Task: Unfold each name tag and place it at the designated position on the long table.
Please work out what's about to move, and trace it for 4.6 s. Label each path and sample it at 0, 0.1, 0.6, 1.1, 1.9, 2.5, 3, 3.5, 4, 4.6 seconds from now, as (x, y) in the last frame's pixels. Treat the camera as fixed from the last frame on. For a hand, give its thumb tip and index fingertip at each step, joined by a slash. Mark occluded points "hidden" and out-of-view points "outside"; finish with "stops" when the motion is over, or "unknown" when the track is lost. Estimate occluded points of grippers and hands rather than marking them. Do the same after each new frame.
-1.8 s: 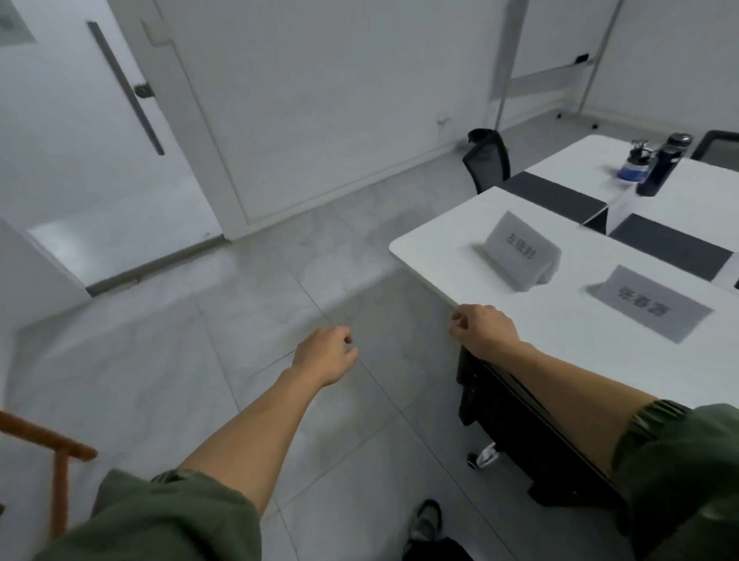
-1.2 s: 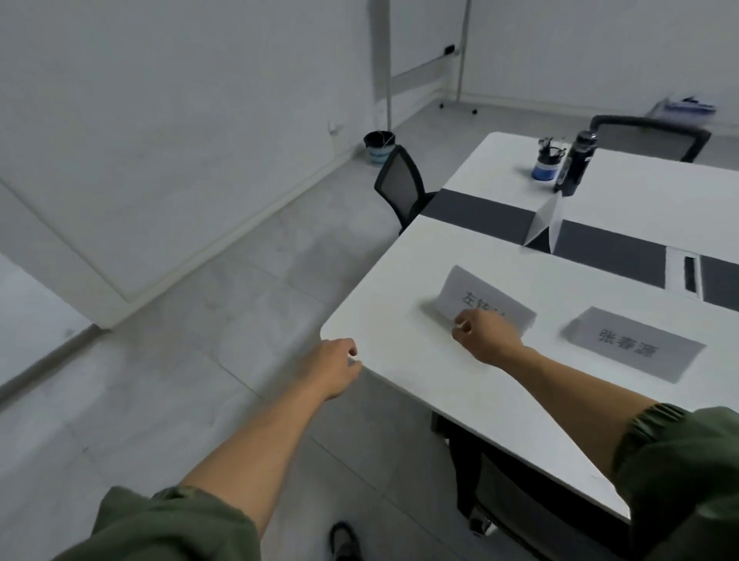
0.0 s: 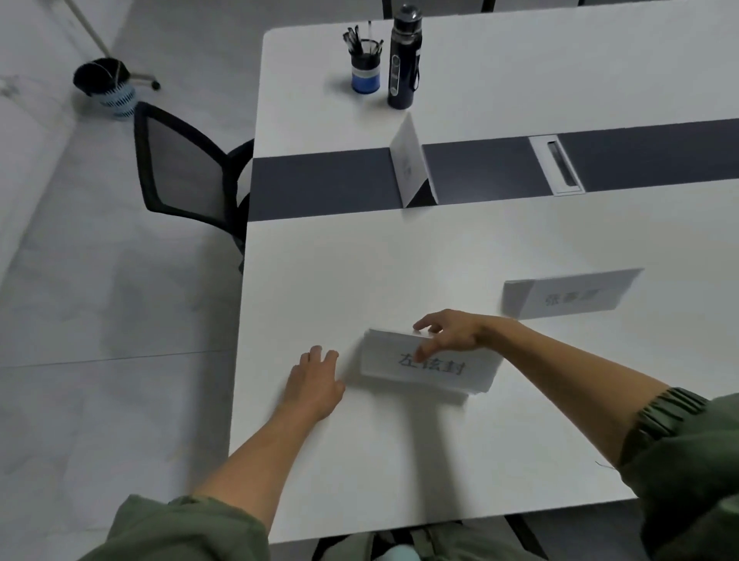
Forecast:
white name tag 左铉封: (430, 362) (429, 362) (444, 365) (512, 404) outside outside hidden hidden hidden hidden
white name tag 余世芬: hidden hidden (388, 367) (388, 367) (559, 455) hidden hidden hidden hidden hidden
left hand: (339, 376)/(334, 352) (346, 380)/(336, 347) (346, 396)/(339, 351) (428, 307)/(421, 296) (544, 419)/(551, 380) outside outside unknown
right hand: (416, 359)/(415, 328) (415, 359)/(414, 327) (428, 356)/(432, 326) (505, 394)/(518, 362) outside outside unknown

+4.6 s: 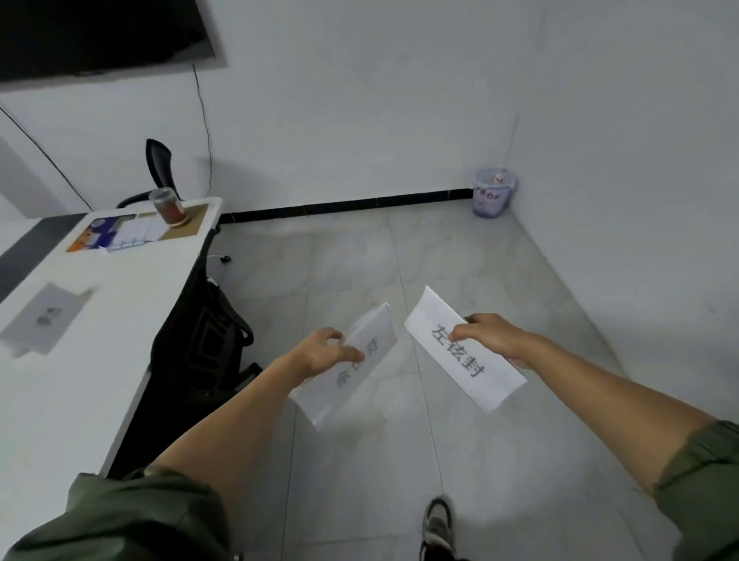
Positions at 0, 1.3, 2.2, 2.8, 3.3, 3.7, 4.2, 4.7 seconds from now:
white name tag 左铉封: (463, 349) (346, 117) (225, 95) (156, 101) (100, 123) (64, 147) outside outside
white name tag 余世芬: (348, 368) (303, 143) (206, 140) (163, 159) (120, 176) (108, 202) (64, 235) (21, 258)
left hand: (364, 357)/(346, 342) (309, 140)/(299, 145) (207, 132)/(200, 140) (158, 145)/(153, 160) (112, 160)/(111, 176) (93, 184)/(93, 208) (46, 222)/(45, 244) (25, 241)/(18, 261)
right hand: (451, 338)/(453, 339) (342, 122)/(345, 126) (222, 111)/(224, 116) (152, 125)/(148, 134) (97, 152)/(97, 158) (60, 178)/(63, 186) outside/(7, 234) outside

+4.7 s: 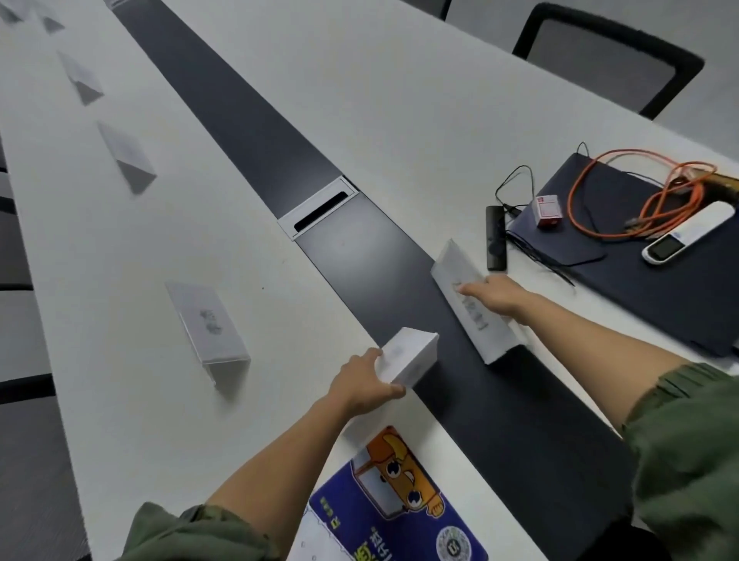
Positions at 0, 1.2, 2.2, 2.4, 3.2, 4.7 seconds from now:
white name tag 左铉封: (472, 304) (466, 257) (466, 257) (466, 257) (422, 192) hidden
white name tag 余世芬: (403, 359) (418, 342) (429, 314) (427, 313) (427, 313) hidden
left hand: (408, 384)/(384, 351) (406, 376)/(388, 341) (402, 321)/(385, 301) (346, 336)/(339, 330) (362, 371)/(338, 345) outside
right hand: (454, 286)/(473, 290) (505, 350)/(516, 332) (506, 349)/(516, 331) (527, 278)/(534, 271) (458, 192)/(470, 194) outside

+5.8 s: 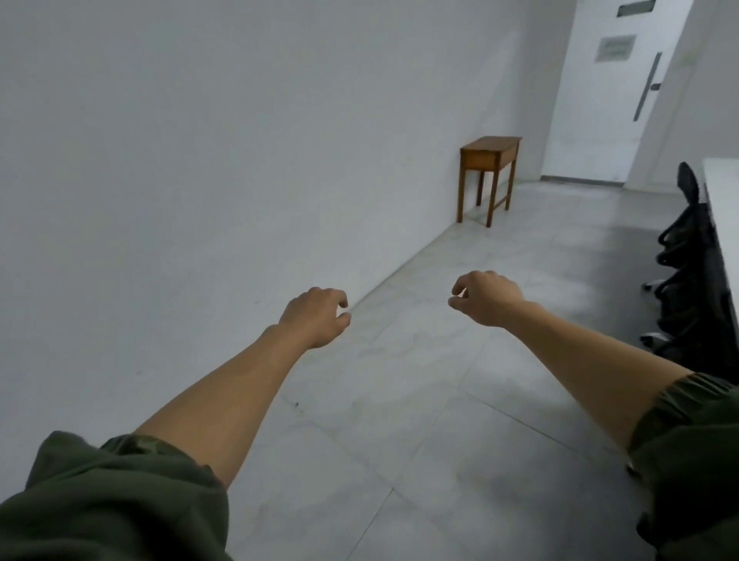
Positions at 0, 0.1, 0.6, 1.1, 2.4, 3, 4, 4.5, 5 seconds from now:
left hand: (349, 310)/(343, 303) (353, 274)/(348, 269) (418, 177)/(418, 174) (460, 138)/(460, 136) (541, 117)/(541, 117) (583, 107)/(583, 108) (673, 107)/(675, 109) (731, 115)/(735, 118) outside
right hand: (451, 297)/(454, 291) (448, 268)/(453, 263) (480, 177)/(488, 175) (508, 138)/(515, 136) (568, 117)/(572, 117) (609, 108)/(615, 108) (699, 113)/(706, 115) outside outside

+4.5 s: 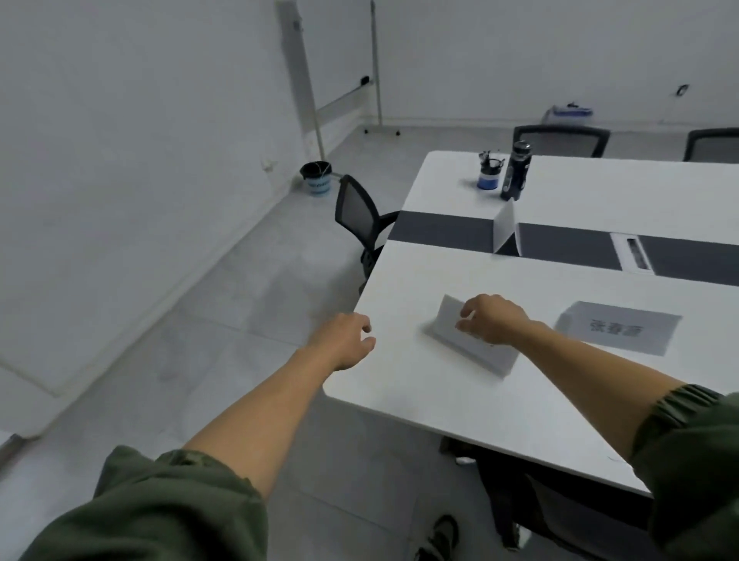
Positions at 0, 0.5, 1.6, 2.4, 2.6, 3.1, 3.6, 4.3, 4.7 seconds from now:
white name tag 左铉封: (473, 338) (473, 338) (475, 338) (551, 343) (553, 343) (539, 322) (422, 268) (220, 297) (192, 237)
white name tag 左亮平: hidden hidden hidden (477, 346) (471, 350) (438, 338) (340, 301) (118, 334) (110, 262)
left hand: (373, 337)/(367, 328) (432, 297)/(430, 291) (442, 307)/(451, 282) (461, 335)/(482, 334) (457, 342)/(477, 334) (439, 339)/(441, 318) (343, 300)/(342, 289) (118, 327)/(124, 320) (113, 255)/(115, 253)
right hand: (456, 325)/(462, 317) (491, 309)/(501, 302) (479, 331)/(486, 326) (556, 339)/(554, 346) (558, 340)/(555, 348) (546, 321)/(540, 330) (425, 267)/(426, 275) (216, 295)/(222, 296) (188, 233)/(195, 236)

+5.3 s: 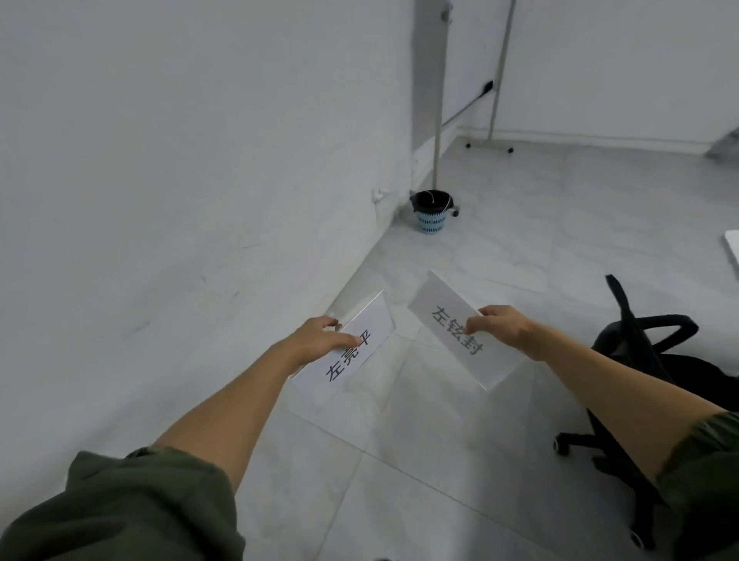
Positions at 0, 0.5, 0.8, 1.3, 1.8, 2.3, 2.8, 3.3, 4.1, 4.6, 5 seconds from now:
white name tag 左铉封: (463, 331) (506, 213) (517, 164) (550, 117) (623, 107) (707, 99) outside outside outside outside outside
white name tag 左亮平: (345, 352) (426, 210) (448, 165) (495, 112) (570, 100) (654, 90) outside outside outside outside outside
left hand: (365, 339)/(346, 322) (439, 199)/(425, 196) (460, 155)/(450, 154) (506, 103)/(499, 108) (580, 96)/(576, 98) (664, 87)/(663, 87) outside outside outside outside outside
right hand: (467, 331)/(467, 329) (507, 211)/(508, 214) (518, 162)/(519, 165) (550, 114)/(555, 116) (624, 104)/(626, 109) (708, 95)/(708, 101) outside outside outside outside outside

